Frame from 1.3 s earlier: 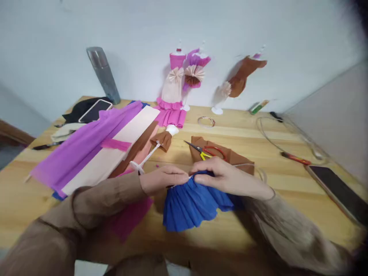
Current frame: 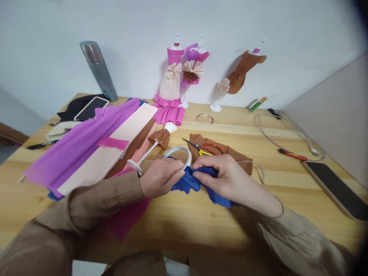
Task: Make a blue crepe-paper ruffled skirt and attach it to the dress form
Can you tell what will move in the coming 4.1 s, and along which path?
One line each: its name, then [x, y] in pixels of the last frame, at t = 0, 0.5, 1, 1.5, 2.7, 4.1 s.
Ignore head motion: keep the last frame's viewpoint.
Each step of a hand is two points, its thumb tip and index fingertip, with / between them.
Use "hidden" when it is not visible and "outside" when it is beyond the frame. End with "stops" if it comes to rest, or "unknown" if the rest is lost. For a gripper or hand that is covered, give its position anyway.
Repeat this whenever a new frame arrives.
right hand: [195, 174]/[195, 179] [193, 171]/[193, 176] [191, 173]/[195, 180] [193, 171]/[189, 177] [191, 169]/[188, 174] [188, 168]/[194, 173]

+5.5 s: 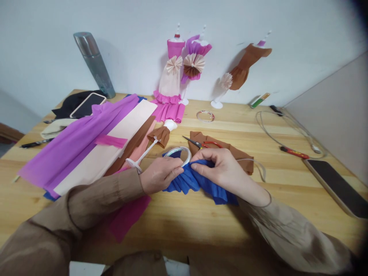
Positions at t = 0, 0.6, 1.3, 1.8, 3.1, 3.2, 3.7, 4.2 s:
blue crepe-paper ruffle strip: [193, 180] [192, 182] [195, 182] [194, 182] [195, 203] [195, 203] [195, 196] [194, 193]
white tape roll: [177, 158] [178, 159] [177, 160] [178, 158] [183, 180] [186, 179] [184, 170] [184, 168]
left hand: [186, 167]/[175, 176] [187, 169]/[175, 178] [188, 178]/[177, 181] [184, 168]/[174, 175] [186, 177]/[173, 185] [190, 185]/[174, 190] [188, 176]/[175, 184] [188, 175]/[174, 182]
right hand: [192, 164]/[191, 168] [190, 166]/[190, 168] [189, 171]/[197, 166] [189, 168]/[196, 167] [205, 186]/[213, 183] [199, 186]/[210, 182] [194, 177]/[198, 179] [194, 177]/[193, 179]

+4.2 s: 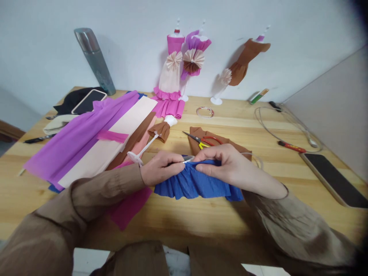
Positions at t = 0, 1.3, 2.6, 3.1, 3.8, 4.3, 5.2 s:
blue crepe-paper ruffle strip: [194, 182] [194, 181] [194, 182] [193, 183] [193, 181] [181, 156] [210, 198]
white tape roll: [184, 159] [181, 158] [180, 159] [182, 158] [182, 159] [184, 165] [189, 178]
right hand: [193, 167]/[193, 170] [193, 168]/[195, 169] [191, 167]/[199, 166] [189, 166]/[200, 165] [197, 166]/[204, 167] [203, 140]/[200, 150] [203, 156]/[194, 161]

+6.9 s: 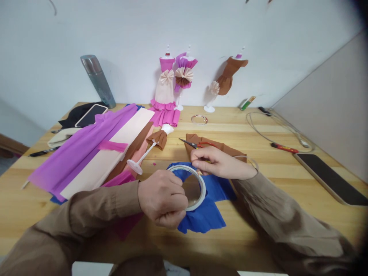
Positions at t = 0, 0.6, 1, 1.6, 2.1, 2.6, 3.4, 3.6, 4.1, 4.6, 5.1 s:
blue crepe-paper ruffle strip: [208, 205] [209, 216] [194, 184] [193, 194] [185, 209] [184, 203] [184, 183] [184, 180] [184, 167] [180, 161] [182, 153]
white tape roll: [187, 188] [187, 185] [176, 160] [175, 168] [180, 181] [181, 177] [187, 161] [183, 159] [179, 148] [176, 144] [179, 137]
left hand: [185, 209]/[170, 213] [184, 212]/[165, 213] [177, 172]/[161, 181] [184, 185]/[176, 187] [183, 189]/[170, 195] [178, 163]/[176, 166] [164, 141]/[166, 150] [161, 144]/[154, 150] [156, 136]/[148, 141] [153, 128]/[147, 133] [156, 127]/[150, 130]
right hand: [190, 165]/[200, 170] [178, 176]/[183, 181] [192, 150]/[186, 163] [186, 189]/[182, 180] [188, 199]/[186, 195] [196, 192]/[192, 187] [201, 177]/[193, 172] [195, 173]/[192, 169] [183, 155]/[189, 159] [177, 147]/[183, 152] [179, 137]/[183, 143]

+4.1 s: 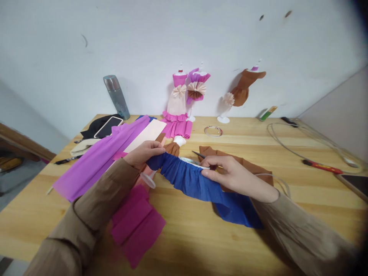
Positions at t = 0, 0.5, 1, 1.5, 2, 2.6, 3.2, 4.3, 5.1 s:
blue crepe-paper ruffle strip: [200, 185] [196, 177] [197, 168] [197, 172] [198, 172] [198, 171] [197, 176] [196, 179] [197, 166]
white tape roll: [194, 163] [191, 158] [194, 151] [192, 152] [192, 153] [193, 152] [194, 157] [192, 161] [194, 149]
left hand: [170, 150]/[162, 154] [167, 141]/[160, 145] [170, 139]/[163, 142] [166, 142]/[162, 144] [167, 141]/[162, 144] [167, 141]/[162, 143] [165, 144]/[158, 146] [162, 152]/[155, 152] [166, 135]/[159, 139]
right hand: [199, 171]/[206, 176] [192, 162]/[198, 167] [193, 151]/[198, 157] [191, 153]/[197, 159] [192, 154]/[196, 160] [193, 152]/[197, 159] [194, 158]/[201, 166] [192, 163]/[201, 169] [195, 150]/[200, 160]

